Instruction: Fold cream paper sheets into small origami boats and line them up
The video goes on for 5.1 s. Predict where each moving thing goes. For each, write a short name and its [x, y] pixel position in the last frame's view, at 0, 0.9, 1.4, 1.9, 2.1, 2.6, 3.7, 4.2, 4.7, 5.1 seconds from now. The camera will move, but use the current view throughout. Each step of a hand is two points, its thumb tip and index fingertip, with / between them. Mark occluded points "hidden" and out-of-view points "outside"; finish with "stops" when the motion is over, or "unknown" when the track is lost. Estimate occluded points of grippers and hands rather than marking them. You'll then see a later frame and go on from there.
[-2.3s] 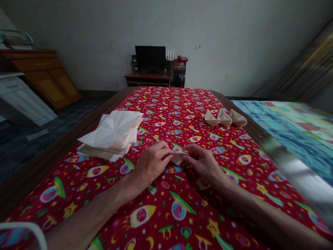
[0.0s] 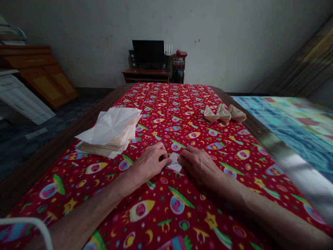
small folded cream paper: [175, 162] [175, 162] [174, 161] [174, 156] [176, 155] [176, 155] [183, 152] [179, 152] [175, 153] [175, 152]
left hand: [170, 160]/[165, 163] [174, 161]/[162, 162] [170, 153]/[166, 156] [172, 152]/[172, 153] [172, 151]/[172, 153] [171, 149]/[171, 151] [168, 163]/[182, 153] [178, 169]/[182, 155] [164, 164]/[171, 154] [166, 160]/[170, 154]
right hand: [180, 159]/[184, 164] [181, 159]/[183, 159] [181, 159]/[180, 156] [183, 158]/[183, 160] [183, 158]/[182, 148] [185, 150]/[184, 153] [190, 146]/[192, 152] [180, 174]/[174, 153] [187, 173]/[180, 155] [187, 164]/[183, 160]

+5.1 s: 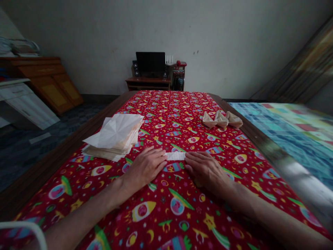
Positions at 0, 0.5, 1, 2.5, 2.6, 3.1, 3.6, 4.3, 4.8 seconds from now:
small folded cream paper: [175, 156] [177, 154] [176, 153] [175, 148] [173, 149] [176, 159] [178, 162] [183, 163] [183, 165]
left hand: [166, 163]/[170, 158] [174, 158]/[176, 155] [173, 154]/[177, 150] [172, 146]/[167, 140] [173, 148]/[171, 143] [172, 154]/[174, 147] [170, 158]/[175, 147] [179, 156]/[184, 160] [181, 157]/[179, 162]
right hand: [187, 168]/[183, 164] [182, 159]/[182, 159] [187, 156]/[180, 158] [187, 157]/[184, 158] [185, 158]/[181, 160] [183, 159]/[182, 157] [183, 159]/[187, 166] [181, 160]/[180, 164] [183, 158]/[182, 159]

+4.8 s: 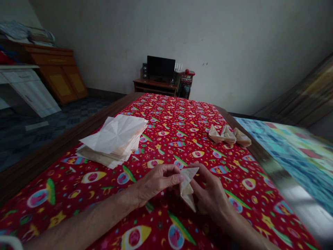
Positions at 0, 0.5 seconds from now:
small folded cream paper: [187, 185] [183, 174]
left hand: [187, 177]/[183, 182] [182, 168]/[181, 176]
right hand: [187, 176]/[186, 176] [191, 183]/[186, 175]

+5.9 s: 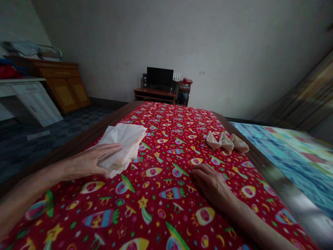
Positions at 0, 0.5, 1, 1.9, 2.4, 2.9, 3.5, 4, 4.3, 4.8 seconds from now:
creased cream paper sheet: [121, 142] [121, 141] [180, 164] [177, 173] [176, 170] stops
left hand: [111, 165]/[120, 148] [114, 151]/[121, 147] [178, 185]/[178, 189] [160, 184]/[166, 186] [162, 174]/[155, 183] [162, 172]/[154, 178] [174, 187]/[182, 176] [173, 187]/[182, 175] [172, 191]/[185, 180] [172, 191]/[184, 182]
right hand: [195, 176]/[190, 176] [195, 175]/[190, 177] [194, 184]/[185, 177] [200, 192]/[191, 192] [193, 174]/[198, 184] [191, 172]/[195, 180] stops

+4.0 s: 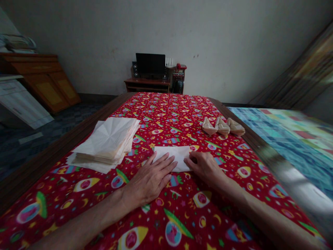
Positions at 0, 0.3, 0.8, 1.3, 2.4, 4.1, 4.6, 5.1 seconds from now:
left hand: [170, 176]/[178, 164] [169, 179]/[182, 168] [169, 179]/[181, 169] [171, 180]/[182, 172] [157, 181]/[168, 171] [163, 169]/[164, 174] stops
right hand: [187, 159]/[193, 166] [187, 159]/[192, 166] [187, 159]/[191, 165] [180, 179]/[172, 161] [191, 188]/[185, 168] [207, 123]/[212, 124] unknown

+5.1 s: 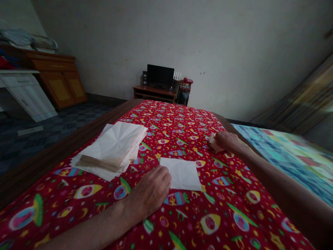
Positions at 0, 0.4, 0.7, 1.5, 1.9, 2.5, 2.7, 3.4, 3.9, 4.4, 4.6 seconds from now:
creased cream paper sheet: [181, 174] [181, 174] [177, 172] [179, 172] [179, 170] [178, 179] [179, 184] [179, 194] [179, 196] stops
left hand: [168, 183]/[169, 189] [167, 184]/[169, 189] [168, 184]/[169, 188] [158, 170]/[161, 148] [152, 175]/[167, 157] [159, 181]/[173, 178] [161, 187]/[175, 188] [165, 200]/[178, 198] [165, 193]/[171, 196] [169, 165]/[167, 167] [167, 166]/[165, 169]
right hand: [216, 139]/[218, 141] [223, 135]/[223, 140] [190, 178]/[190, 183] [171, 191]/[168, 192] [173, 190]/[172, 192] [189, 196]/[182, 192] [198, 196]/[189, 194] [201, 208]/[192, 209] [200, 209]/[192, 210] stops

